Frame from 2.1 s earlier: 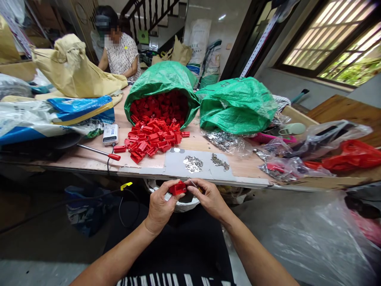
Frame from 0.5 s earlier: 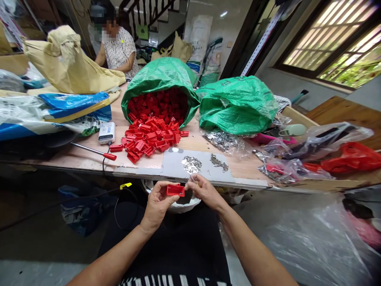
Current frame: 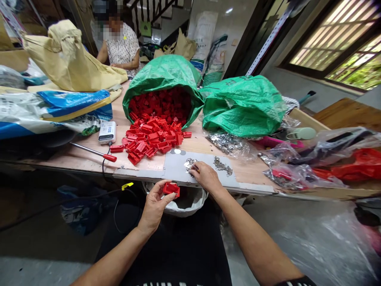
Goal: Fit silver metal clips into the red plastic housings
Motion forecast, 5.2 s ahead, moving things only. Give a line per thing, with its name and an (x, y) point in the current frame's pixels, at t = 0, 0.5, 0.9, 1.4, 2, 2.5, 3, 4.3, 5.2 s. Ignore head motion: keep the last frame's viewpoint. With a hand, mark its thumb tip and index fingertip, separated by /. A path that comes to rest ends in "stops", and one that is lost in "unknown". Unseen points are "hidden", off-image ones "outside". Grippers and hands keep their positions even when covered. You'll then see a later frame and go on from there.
red plastic housing: (171, 189) (171, 188) (171, 188) (171, 190) (170, 182) (171, 182) (173, 182) (171, 173) (167, 181)
small yellow-handled screwdriver: hidden hidden hidden hidden (196, 169) (186, 186) (187, 187) (183, 178) (186, 183)
left hand: (174, 193)/(170, 181) (175, 191)/(171, 180) (175, 192)/(170, 180) (175, 192)/(170, 181) (170, 183)/(167, 170) (171, 181)/(171, 170) (174, 182)/(175, 170) (174, 179)/(176, 168) (174, 184)/(173, 176)
right hand: (192, 170)/(193, 170) (191, 169)/(192, 170) (193, 169)/(193, 169) (192, 169)/(192, 169) (188, 170)/(187, 171) (180, 186)/(179, 188) (181, 189)/(178, 189) (181, 179)/(177, 178) (186, 187)/(181, 180)

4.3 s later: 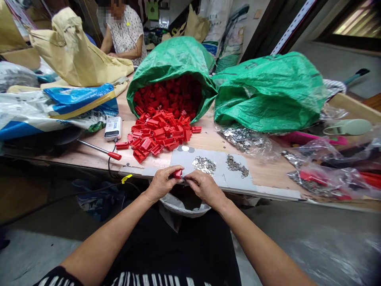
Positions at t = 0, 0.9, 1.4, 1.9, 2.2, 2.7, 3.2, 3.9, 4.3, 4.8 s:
red plastic housing: (177, 173) (172, 184) (176, 196) (176, 197) hidden hidden hidden hidden hidden hidden
red plastic housing: hidden hidden hidden hidden hidden (164, 147) (164, 195) (184, 208) (183, 206) (183, 200)
small yellow-handled screwdriver: (190, 180) (194, 188) (191, 197) (189, 190) hidden hidden hidden hidden hidden hidden
left hand: (180, 180)/(183, 168) (179, 188)/(178, 179) (172, 189)/(173, 188) (176, 191)/(175, 192) (176, 193)/(174, 188) (170, 192)/(170, 186) (163, 183)/(175, 187) (183, 205)/(183, 192) (184, 206)/(182, 192) (187, 207)/(180, 191)
right hand: (188, 180)/(184, 179) (193, 192)/(188, 183) (187, 202)/(180, 186) (189, 187)/(183, 183) (182, 172)/(179, 168) (165, 155)/(162, 147) (172, 217)/(160, 209) (236, 172)/(236, 171) (237, 177)/(235, 175) (235, 174)/(234, 173)

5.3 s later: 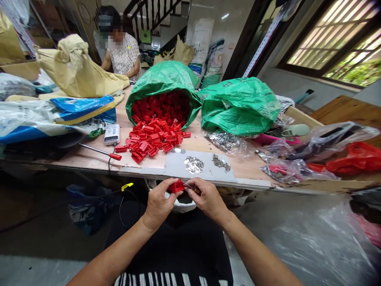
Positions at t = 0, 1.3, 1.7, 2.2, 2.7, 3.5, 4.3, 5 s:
red plastic housing: (177, 187) (178, 192) (177, 190) (180, 197) (180, 200) (171, 184) (170, 179) (172, 182)
small yellow-handled screwdriver: (193, 188) (191, 191) (196, 187) (193, 193) (191, 194) hidden (184, 181) (182, 187)
left hand: (180, 191)/(179, 180) (181, 195)/(182, 185) (181, 194)/(180, 184) (184, 201)/(183, 191) (181, 207)/(179, 194) (174, 187)/(169, 177) (171, 176)/(171, 167) (172, 179)/(175, 170)
right hand: (188, 189)/(185, 188) (187, 192)/(184, 192) (187, 187)/(189, 187) (183, 194)/(188, 192) (186, 200)/(188, 197) (196, 166)/(197, 166) (180, 182)/(178, 183) (179, 189)/(176, 191)

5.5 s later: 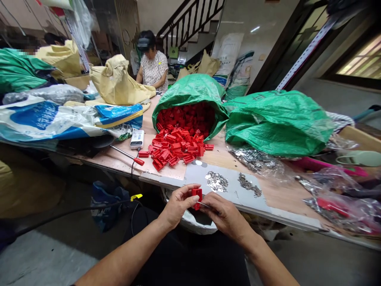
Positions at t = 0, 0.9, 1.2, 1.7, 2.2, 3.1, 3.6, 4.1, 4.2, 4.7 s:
red plastic housing: (196, 198) (190, 184) (191, 185) (191, 185) (190, 186) (199, 208) (196, 208) stops
small yellow-handled screwdriver: (206, 206) (203, 191) (203, 191) (202, 192) (203, 193) (210, 206) hidden hidden hidden hidden
left hand: (199, 198)/(200, 186) (193, 190)/(197, 178) (193, 190)/(198, 179) (194, 190)/(199, 181) (192, 192)/(195, 185) (193, 198)/(199, 200) (193, 198)/(199, 201) (194, 200)/(189, 203) (195, 200)/(189, 206) (196, 203)/(189, 207)
right hand: (203, 207)/(199, 208) (202, 193)/(198, 189) (203, 192)/(198, 190) (202, 192)/(198, 191) (204, 195)/(200, 192) (210, 208)/(200, 201) (208, 209)/(200, 203) (207, 207)/(206, 216) (206, 206)/(204, 216) (203, 205)/(201, 216)

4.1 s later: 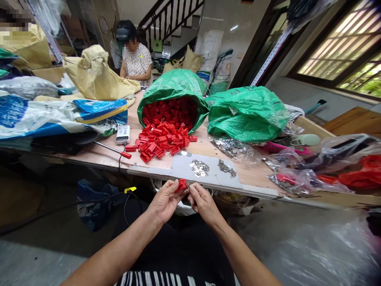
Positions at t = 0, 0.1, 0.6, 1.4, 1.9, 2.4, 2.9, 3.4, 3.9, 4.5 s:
red plastic housing: hidden hidden hidden (175, 150) (174, 150) (179, 184) (183, 189) (185, 189) (185, 186) (186, 189)
small yellow-handled screwdriver: hidden hidden hidden hidden hidden (190, 185) (200, 185) (210, 184) (220, 184) (199, 190)
left hand: (179, 181)/(175, 185) (180, 182)/(175, 187) (181, 184)/(175, 189) (178, 186)/(175, 185) (173, 185)/(173, 182) (180, 185)/(178, 179) (185, 189)/(182, 180) (187, 191)/(183, 184) (190, 191)/(185, 181) (192, 196)/(189, 183)
right hand: (190, 186)/(190, 194) (189, 186)/(188, 194) (187, 186)/(186, 196) (180, 168)/(177, 164) (178, 161)/(171, 157) (188, 189)/(179, 185) (231, 175)/(229, 174) (229, 174)/(228, 174) (212, 183)/(211, 183) (195, 190)/(193, 190)

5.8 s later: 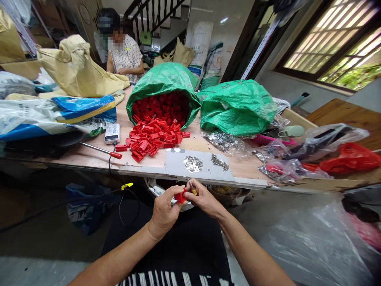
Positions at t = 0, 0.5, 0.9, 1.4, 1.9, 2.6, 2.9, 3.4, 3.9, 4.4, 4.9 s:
red plastic housing: (181, 196) (181, 195) (171, 184) (171, 184) (172, 184) (173, 184) (173, 184) (173, 185) (174, 183) stops
small yellow-handled screwdriver: (193, 190) (193, 192) hidden hidden hidden (207, 167) (208, 167) (210, 166) (196, 178) (192, 181) (192, 182)
left hand: (184, 199)/(185, 189) (185, 202)/(182, 190) (175, 186)/(170, 181) (175, 186)/(171, 181) (175, 186)/(170, 181) (177, 186)/(172, 180) (178, 185)/(173, 180) (178, 186)/(173, 181) (180, 187)/(177, 177) (182, 190)/(181, 180) (182, 188)/(178, 177)
right hand: (184, 192)/(189, 191) (189, 196)/(189, 193) (198, 171)/(198, 172) (196, 169)/(195, 169) (196, 168)/(196, 169) (199, 167)/(198, 165) (199, 166)/(198, 166) (204, 167)/(203, 167) (186, 180)/(187, 179) (182, 183)/(184, 182) (184, 184)/(186, 182)

